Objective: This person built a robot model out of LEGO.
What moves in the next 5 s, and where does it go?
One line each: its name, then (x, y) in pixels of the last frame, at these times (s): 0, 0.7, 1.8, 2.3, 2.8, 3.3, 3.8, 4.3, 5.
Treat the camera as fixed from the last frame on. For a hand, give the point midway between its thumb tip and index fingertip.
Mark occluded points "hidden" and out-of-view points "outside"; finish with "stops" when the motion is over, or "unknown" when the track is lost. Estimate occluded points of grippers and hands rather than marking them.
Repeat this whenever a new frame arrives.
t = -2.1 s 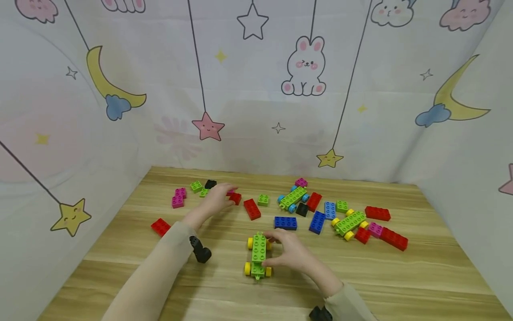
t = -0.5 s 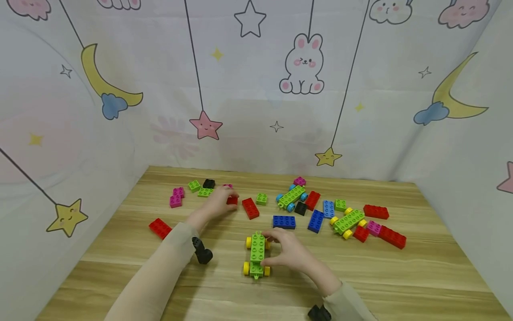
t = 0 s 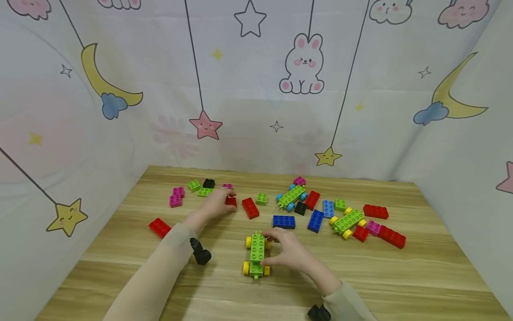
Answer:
small red square brick: (231, 201) (231, 203) (245, 209) (253, 226) (258, 234) stops
left hand: (233, 200) (230, 202) (244, 209) (252, 223) (257, 230) (256, 232) (252, 235) stops
right hand: (255, 245) (255, 245) (256, 244) (260, 229) (259, 231) (257, 233) stops

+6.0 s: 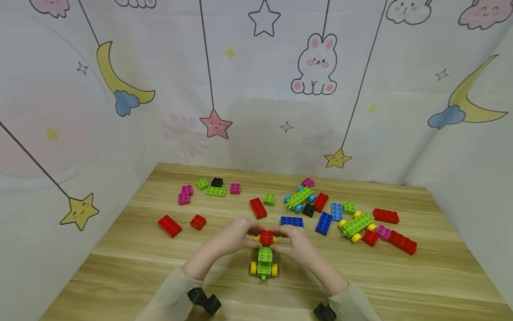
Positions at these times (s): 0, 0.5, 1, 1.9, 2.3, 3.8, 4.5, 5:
small red square brick: (266, 238) (266, 238) (266, 238) (266, 237) (266, 237) (266, 236) (255, 233) (230, 217)
yellow-wheeled green car base with green bricks on top: (265, 256) (265, 256) (265, 256) (265, 256) (265, 255) (265, 256) (254, 251) (229, 234)
left hand: (260, 238) (260, 237) (260, 238) (261, 234) (261, 235) (264, 237) (253, 231) (228, 214)

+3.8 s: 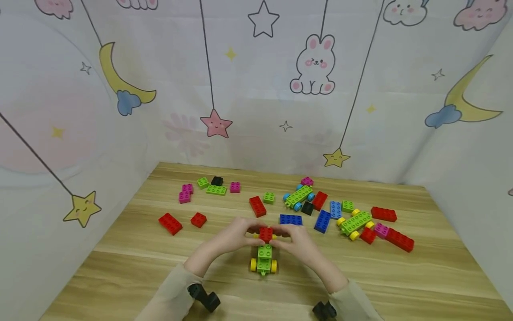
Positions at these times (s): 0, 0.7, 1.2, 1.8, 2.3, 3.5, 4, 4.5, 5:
small red square brick: (265, 234) (255, 230) (230, 214) (224, 213) stops
yellow-wheeled green car base with green bricks on top: (265, 252) (253, 248) (229, 231) (223, 230) stops
left hand: (264, 235) (253, 228) (229, 212) (222, 210) stops
right hand: (264, 233) (262, 231) (267, 233) (279, 232) (303, 228) (350, 221) (348, 221) (348, 221) (352, 215)

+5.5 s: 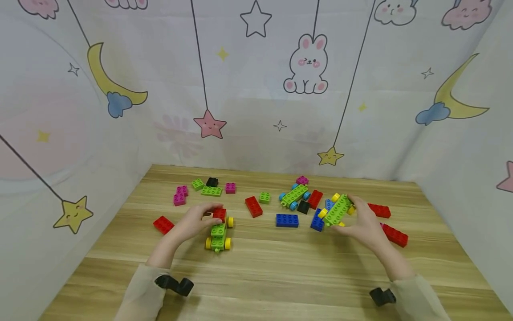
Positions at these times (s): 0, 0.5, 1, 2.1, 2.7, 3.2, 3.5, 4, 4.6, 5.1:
flat green car base with yellow wheels: (337, 210) (316, 220) (300, 238) (290, 258) stops
left hand: (219, 211) (229, 205) (260, 220) (278, 250) stops
right hand: (333, 209) (312, 217) (295, 236) (285, 254) (285, 255) (287, 253) (287, 255) (286, 253) (303, 211) (308, 186)

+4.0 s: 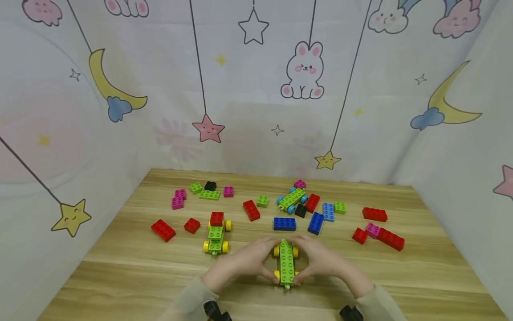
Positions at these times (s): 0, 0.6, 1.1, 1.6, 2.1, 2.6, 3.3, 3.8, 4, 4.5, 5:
small magenta square brick: (300, 184) (300, 184) (300, 184) (300, 184) (300, 184) (299, 184) (303, 184) (304, 184) (304, 183) (310, 177) (312, 178)
right hand: (283, 256) (301, 214) (305, 190) (302, 182) (297, 182) (296, 184) (299, 184) (298, 185) (298, 186) (304, 178) (306, 179)

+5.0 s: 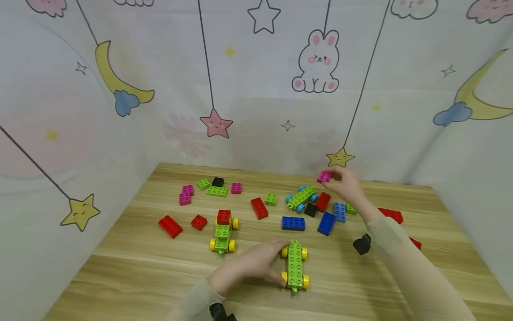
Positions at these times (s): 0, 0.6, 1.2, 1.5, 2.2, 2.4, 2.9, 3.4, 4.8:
small magenta square brick: (324, 177) (309, 208) (301, 234) (298, 243) (297, 251) stops
right hand: (317, 178) (302, 208) (294, 233) (290, 241) (290, 251) stops

